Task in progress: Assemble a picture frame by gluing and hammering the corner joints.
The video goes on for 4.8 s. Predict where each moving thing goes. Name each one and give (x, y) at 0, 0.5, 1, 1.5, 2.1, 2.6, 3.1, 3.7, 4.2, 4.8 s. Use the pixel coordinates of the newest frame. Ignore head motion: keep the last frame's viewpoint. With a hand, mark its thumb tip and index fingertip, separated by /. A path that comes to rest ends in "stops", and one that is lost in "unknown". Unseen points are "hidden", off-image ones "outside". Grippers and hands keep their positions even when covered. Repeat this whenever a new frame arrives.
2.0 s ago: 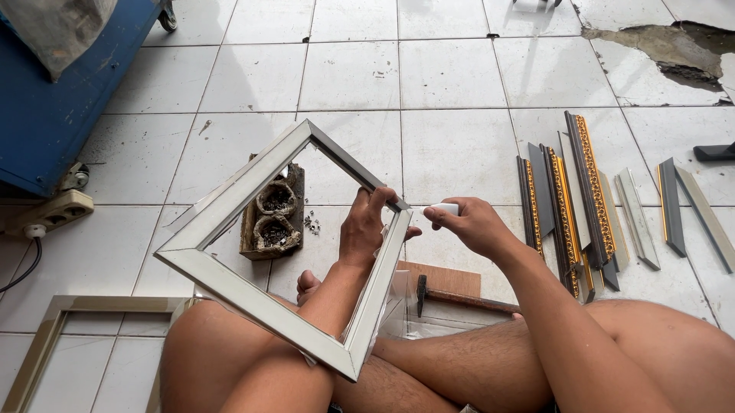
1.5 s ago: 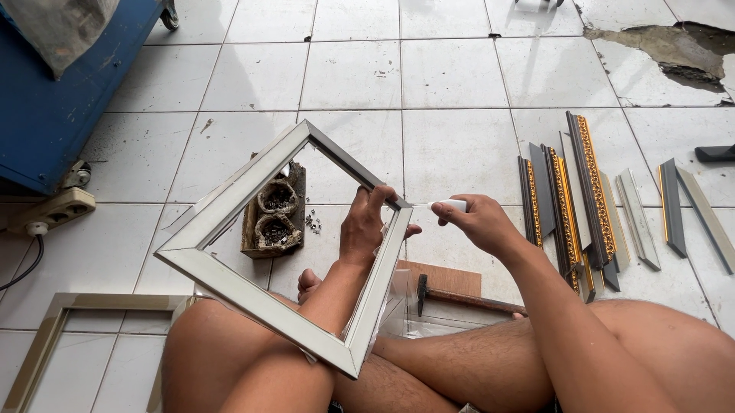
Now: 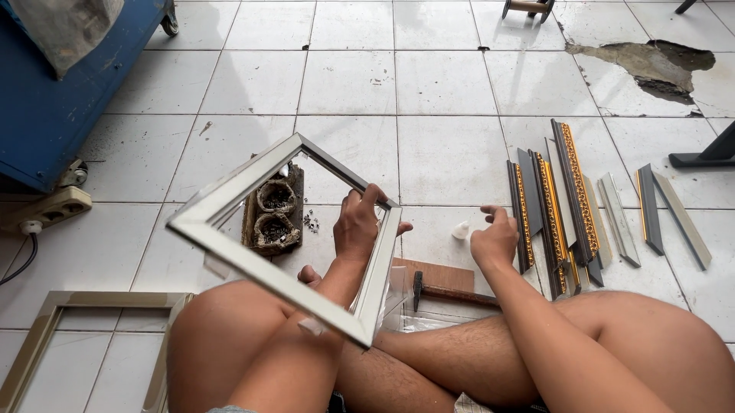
silver picture frame: (296, 233) (430, 153) (457, 153) (401, 108) (409, 175) (392, 161) (392, 158) (397, 161) (398, 167) (395, 177)
small white glue bottle: (461, 232) (461, 232) (461, 232) (461, 232) (461, 232) (461, 232) (461, 232) (461, 232) (488, 222) (486, 221)
left hand: (407, 227)/(380, 203) (399, 248)/(385, 219) (391, 200)/(384, 187) (370, 183)/(370, 169) (375, 207)/(350, 189) (381, 193)/(382, 202) (382, 190)/(385, 198) (392, 195)/(392, 201) (399, 211)/(391, 210) (396, 218)/(387, 218)
right hand: (480, 237)/(482, 211) (417, 227)/(406, 219) (464, 201)/(443, 203) (475, 184)/(444, 185) (447, 195)/(446, 211) (428, 223)/(425, 217) (412, 248)/(405, 232) (462, 241)/(481, 215) (480, 232)/(491, 221) (449, 292)/(446, 256)

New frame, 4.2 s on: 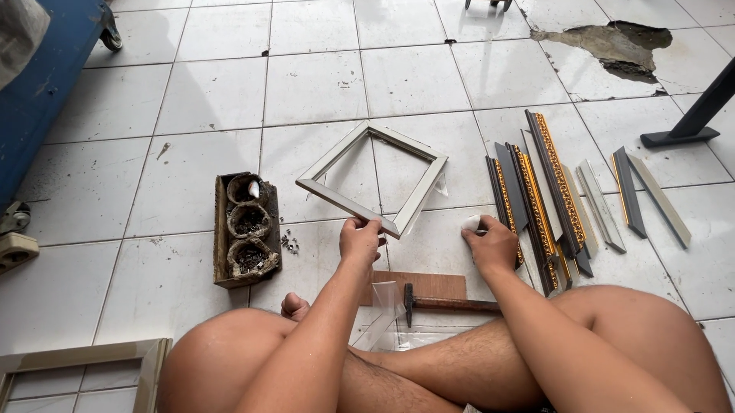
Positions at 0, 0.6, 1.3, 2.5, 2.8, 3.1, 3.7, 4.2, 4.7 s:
silver picture frame: (374, 177) (372, 195) (372, 193) (370, 180) (370, 180) (371, 178) (371, 180) (379, 183) (399, 176)
thin brown plywood piece: (416, 288) (416, 288) (415, 293) (408, 242) (409, 233) (402, 247) (406, 242) (407, 249) (405, 254)
wooden-handled hammer: (446, 304) (446, 304) (446, 304) (446, 304) (446, 304) (446, 304) (417, 291) (430, 295) (430, 295)
left hand: (380, 223)/(371, 222) (377, 232)/(369, 231) (373, 231)/(365, 230) (364, 210)/(357, 211) (363, 213)/(356, 212) (365, 213)/(358, 213) (366, 217)/(360, 217) (369, 230)/(363, 228) (392, 237)/(388, 227)
right hand: (465, 234)/(475, 222) (440, 303)/(433, 265) (439, 300)/(419, 269) (433, 253)/(433, 249) (433, 241)/(431, 232) (439, 239)/(436, 234) (413, 293)/(410, 267) (418, 282)/(412, 257) (417, 225)/(417, 230)

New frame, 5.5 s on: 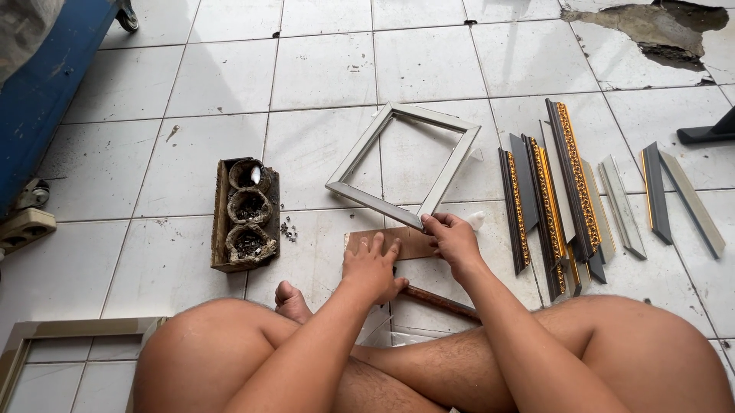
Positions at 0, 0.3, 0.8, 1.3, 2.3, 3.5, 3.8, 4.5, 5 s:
thin brown plywood piece: (396, 243) (401, 243) (400, 246) (395, 243) (380, 252) stops
left hand: (405, 280)/(396, 244) (397, 235)/(381, 216) (398, 243)/(395, 230) (395, 272)/(391, 248) (371, 243)/(370, 219) (367, 198)/(362, 181) (393, 245)/(393, 225) (414, 283)/(408, 264) (399, 250)/(397, 238)
right hand: (422, 217)/(426, 221) (420, 215)/(423, 222) (418, 221)/(423, 228) (420, 233)/(425, 230) (409, 262)/(403, 251) (347, 243)/(354, 240) (416, 246)/(423, 243) (415, 231)/(411, 225) (410, 229)/(407, 224)

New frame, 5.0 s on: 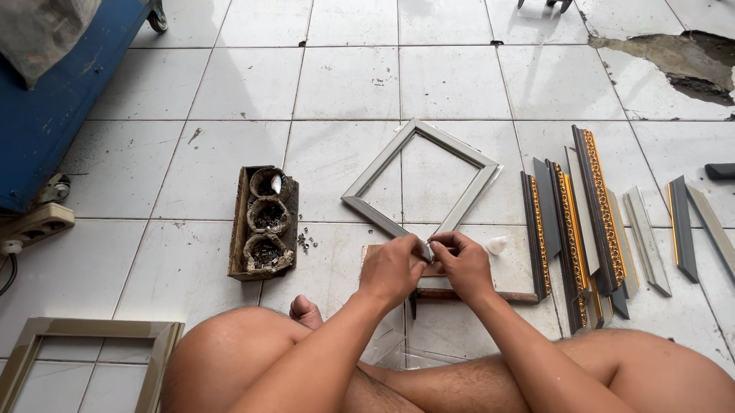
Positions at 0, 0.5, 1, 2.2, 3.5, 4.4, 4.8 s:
left hand: (423, 267)/(421, 254) (421, 252)/(427, 244) (424, 253)/(433, 244) (434, 278)/(432, 277) (428, 253)/(426, 250) (419, 282)/(419, 282) (412, 296)/(414, 295)
right hand: (433, 245)/(430, 240) (425, 252)/(427, 247) (429, 249)/(432, 244) (456, 279)/(444, 239) (432, 251)/(431, 242) (450, 225)/(451, 220) (440, 236)/(439, 227)

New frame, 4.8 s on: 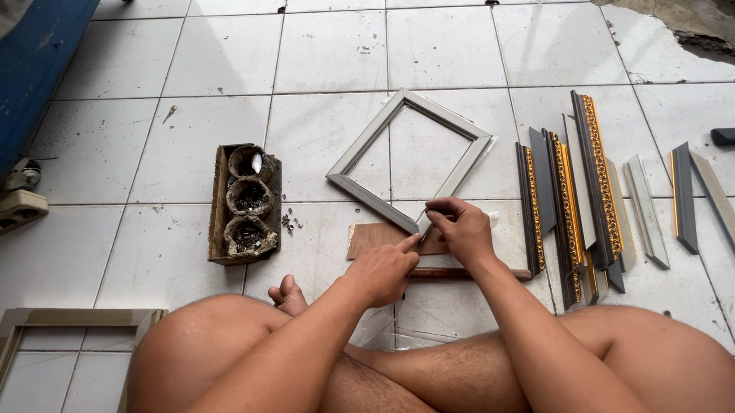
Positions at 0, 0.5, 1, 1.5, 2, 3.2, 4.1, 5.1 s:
small white glue bottle: (493, 218) (493, 218) (493, 218) (493, 218) (493, 218) (507, 188) stops
left hand: (400, 277)/(402, 276) (399, 279)/(403, 273) (403, 277)/(403, 274) (400, 275)/(413, 263) (406, 260)/(406, 258) (407, 263)/(405, 263) (401, 277)/(401, 263) (405, 268)/(411, 259)
right hand: (429, 214)/(428, 204) (422, 227)/(418, 222) (426, 227)/(422, 215) (442, 240)/(441, 234) (493, 237)/(508, 206) (521, 199)/(529, 187) (438, 209)/(440, 207) (430, 211)/(426, 203)

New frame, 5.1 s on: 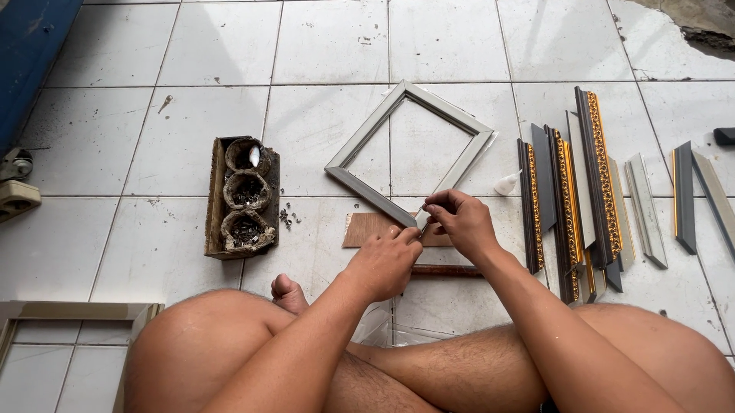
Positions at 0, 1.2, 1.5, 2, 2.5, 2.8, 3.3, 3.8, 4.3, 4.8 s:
right hand: (430, 209)/(425, 201) (420, 223)/(414, 216) (420, 223)/(415, 215) (433, 216)/(431, 207) (415, 222)/(415, 216) (435, 200)/(437, 199) (420, 220)/(417, 214) (422, 222)/(422, 211) stops

